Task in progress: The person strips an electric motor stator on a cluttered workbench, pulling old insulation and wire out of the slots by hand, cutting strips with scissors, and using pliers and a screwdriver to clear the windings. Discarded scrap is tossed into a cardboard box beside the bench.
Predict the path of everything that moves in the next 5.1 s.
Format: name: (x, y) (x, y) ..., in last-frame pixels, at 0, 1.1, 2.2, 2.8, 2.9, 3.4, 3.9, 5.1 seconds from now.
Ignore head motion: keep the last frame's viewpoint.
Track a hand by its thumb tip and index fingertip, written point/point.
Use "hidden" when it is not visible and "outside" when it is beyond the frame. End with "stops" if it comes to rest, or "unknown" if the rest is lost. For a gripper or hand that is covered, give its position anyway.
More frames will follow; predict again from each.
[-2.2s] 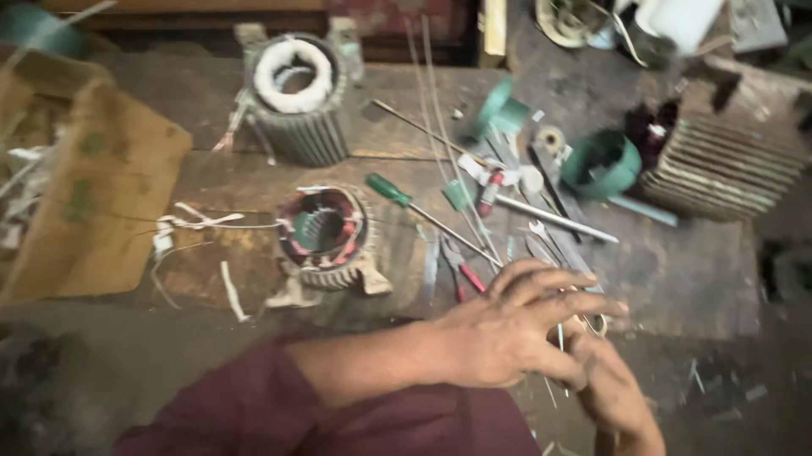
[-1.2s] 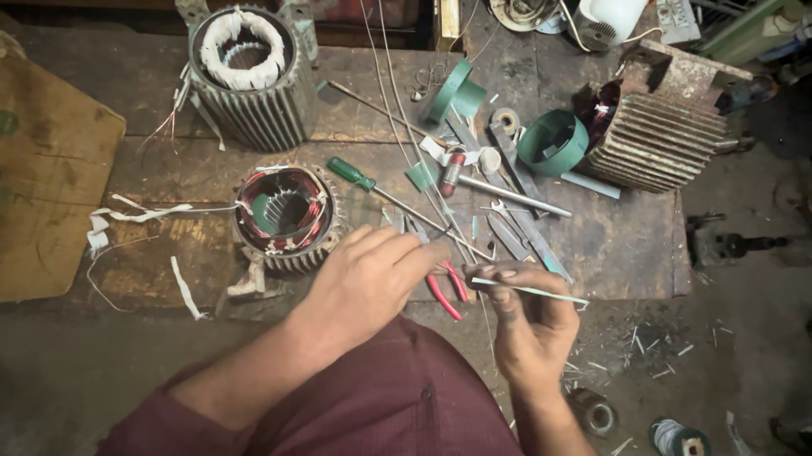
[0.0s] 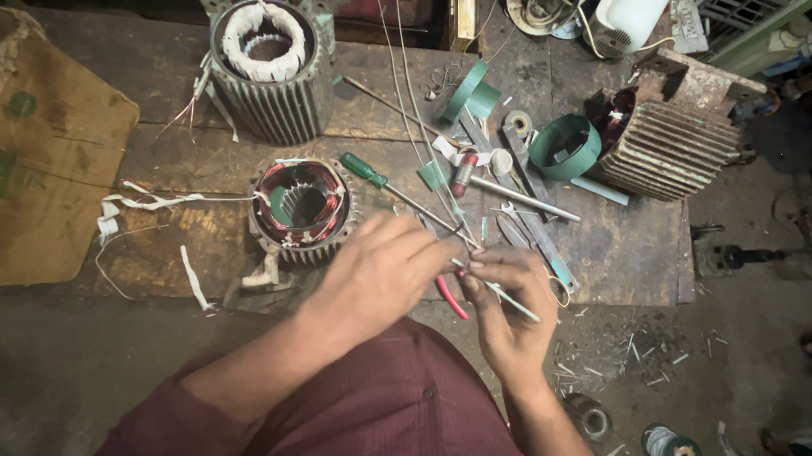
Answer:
brass-handled scissors: (523, 246) (523, 246) hidden hidden hidden (259, 297) (127, 270) (211, 214)
short white insulating sleeve: (502, 294) (340, 207) hidden hidden hidden hidden hidden (371, 205)
left hand: (427, 268)/(448, 244) (334, 217)/(331, 192) outside outside outside outside outside (162, 307)/(186, 302)
right hand: (475, 280)/(483, 273) (488, 284)/(506, 252) (453, 247)/(462, 226) (322, 297)/(331, 280) (311, 311)/(320, 296) (272, 347)/(282, 337) (120, 340)/(159, 314) (177, 343)/(181, 327)

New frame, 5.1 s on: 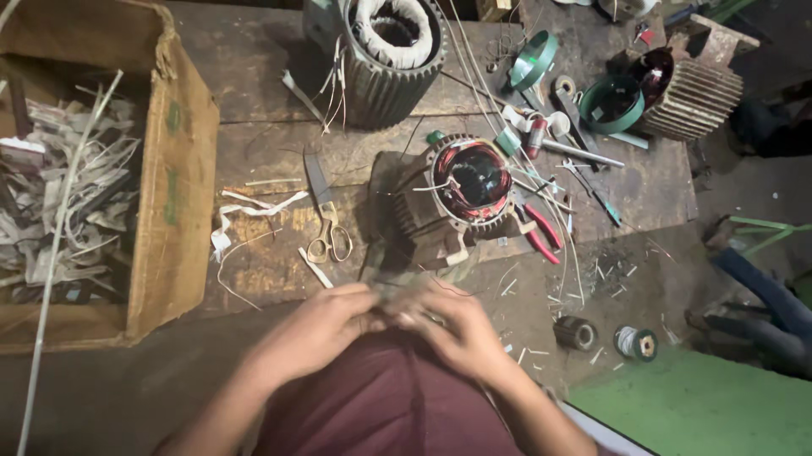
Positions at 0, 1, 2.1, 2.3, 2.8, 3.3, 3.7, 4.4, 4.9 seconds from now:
cream insulating sleeve: hidden (638, 290) (519, 193) (507, 188) (453, 174) (432, 170) stops
flat steel scraping blade: (502, 206) (502, 206) (502, 206) (502, 206) (502, 206) (502, 206) (505, 227) (530, 264) (484, 253)
left hand: (364, 303)/(377, 294) (499, 280)/(553, 262) (461, 195)/(481, 162) (468, 183)/(483, 167) (458, 183)/(457, 169) (436, 204)/(413, 184) (322, 239)/(322, 215) (401, 123)/(390, 118) (390, 226)/(402, 227)
right hand: (407, 328)/(401, 314) (650, 302)/(646, 287) (512, 200)/(513, 185) (505, 194)/(518, 187) (498, 243)/(507, 235) (494, 257)/(498, 218) (514, 265)/(515, 234) (539, 272)/(529, 257) (504, 279)/(503, 269)

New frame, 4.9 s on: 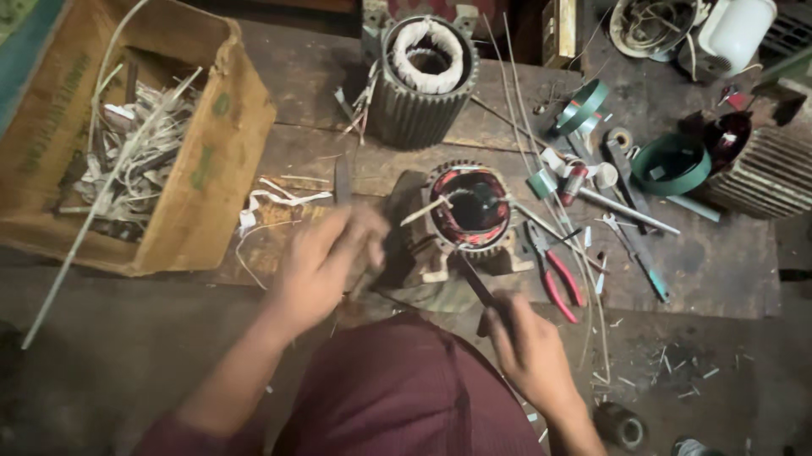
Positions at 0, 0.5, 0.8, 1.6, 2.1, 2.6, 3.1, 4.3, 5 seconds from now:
cream insulating sleeve: (425, 210) (427, 230) (430, 233) (441, 226) (430, 224) (434, 226) (431, 228) (432, 225) (441, 215)
flat steel scraping blade: (476, 284) (376, 275) (369, 298) (420, 277) (409, 263) (401, 251) (397, 258) (398, 257) (373, 269)
left hand: (369, 227)/(384, 232) (336, 305)/(354, 293) (330, 306)/(350, 290) (378, 263)/(389, 259) (321, 288)/(342, 277) (322, 301)/(340, 294) (324, 302)/(338, 293) (310, 301)/(338, 278) (335, 280)/(352, 263)
right hand: (489, 314)/(493, 304) (397, 308)/(399, 292) (395, 311)/(400, 301) (432, 309)/(440, 278) (410, 306)/(403, 273) (414, 300)/(415, 279) (412, 309)/(410, 274) (405, 304)/(408, 291) (411, 299)/(399, 258)

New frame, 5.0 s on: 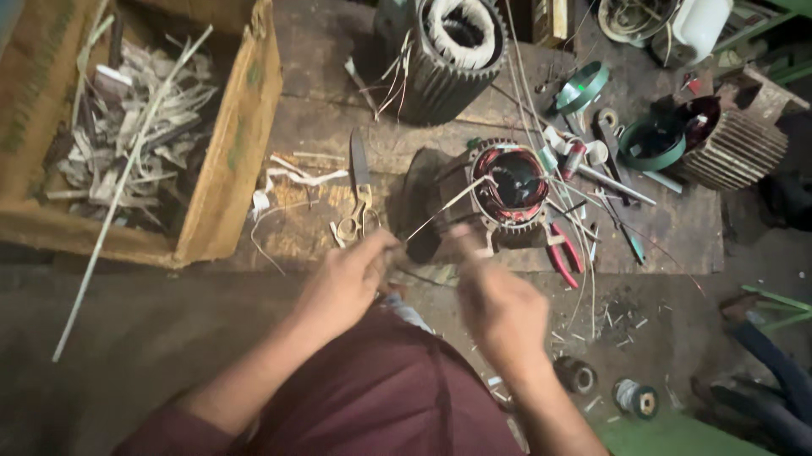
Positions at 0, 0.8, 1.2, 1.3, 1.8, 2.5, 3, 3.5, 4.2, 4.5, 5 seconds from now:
cream insulating sleeve: (464, 193) (458, 199) (461, 200) (459, 196) (459, 200) (467, 199) (455, 201) (457, 202) (459, 200) (458, 200) (419, 238)
flat steel scraping blade: (427, 248) (404, 264) hidden hidden hidden (466, 244) (399, 262) (409, 272) (441, 218) hidden hidden
left hand: (380, 261)/(396, 243) (360, 272)/(380, 249) (395, 276)/(402, 272) (386, 268)/(397, 255) (368, 282)/(386, 263) (393, 288)/(405, 275) (358, 275)/(385, 255) (363, 276)/(382, 260) (356, 272)/(383, 250) (364, 273)/(383, 256) (374, 274)/(383, 263)
right hand: (462, 275)/(455, 235) (441, 288)/(425, 251) (462, 282)/(459, 247) (469, 282)/(467, 246) (447, 287)/(439, 256) (468, 277)/(468, 242) (431, 289)/(425, 255) (441, 286)/(434, 259) (448, 278)/(439, 236) (436, 285)/(428, 246) (436, 288)/(426, 249)

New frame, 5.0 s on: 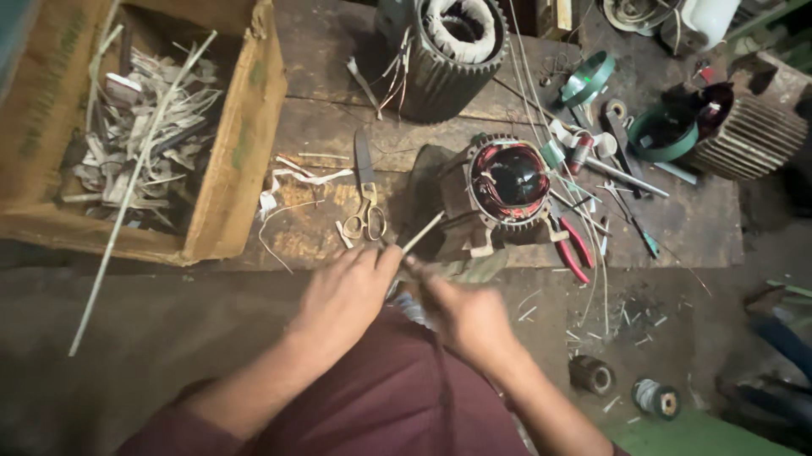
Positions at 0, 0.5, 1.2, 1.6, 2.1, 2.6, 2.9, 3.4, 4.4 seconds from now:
cream insulating sleeve: (422, 233) (466, 192) (462, 195) (464, 190) (462, 193) (461, 193) (465, 186) (461, 192) (461, 192)
flat steel scraping blade: hidden hidden (410, 272) (412, 266) (415, 255) (409, 271) (479, 225) (448, 221) (405, 254)
left hand: (378, 270)/(387, 260) (378, 268)/(387, 261) (381, 275)/(384, 268) (388, 262)/(399, 246) (368, 272)/(389, 254) (374, 271)/(382, 262) (403, 263)/(405, 254) (368, 269)/(392, 249) (368, 265)/(386, 249)
right hand: (441, 284)/(430, 245) (484, 261)/(484, 221) (440, 298)/(428, 257) (472, 271)/(470, 228) (444, 286)/(435, 244) (442, 293)/(431, 252) (476, 272)/(482, 226) (452, 280)/(446, 235) (439, 284)/(429, 241)

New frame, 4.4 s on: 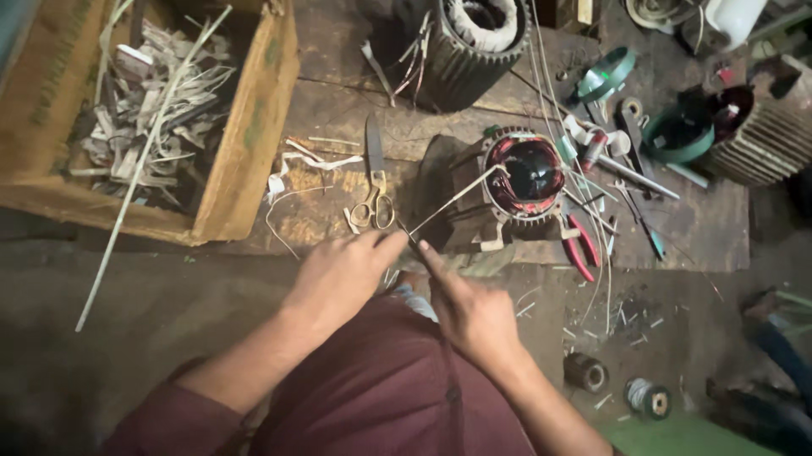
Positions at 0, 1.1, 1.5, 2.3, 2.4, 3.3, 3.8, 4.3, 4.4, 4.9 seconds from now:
flat steel scraping blade: (414, 244) hidden hidden hidden (460, 214) (421, 241) (488, 218) (464, 208) (450, 210) (438, 222)
left hand: (377, 253)/(396, 238) (380, 255)/(400, 240) (380, 256)/(392, 246) (395, 261)/(396, 251) (391, 260)/(394, 250) (383, 260)/(404, 246) (404, 244)/(414, 236) (388, 257)/(398, 243) (394, 259)/(401, 245) (390, 263)/(394, 253)
right hand: (447, 276)/(439, 232) (449, 273)/(441, 230) (451, 279)/(448, 235) (462, 274)/(456, 230) (463, 272)/(456, 229) (452, 272)/(445, 232) (480, 266)/(485, 217) (467, 265)/(471, 217) (460, 266)/(468, 220) (458, 280)/(454, 234)

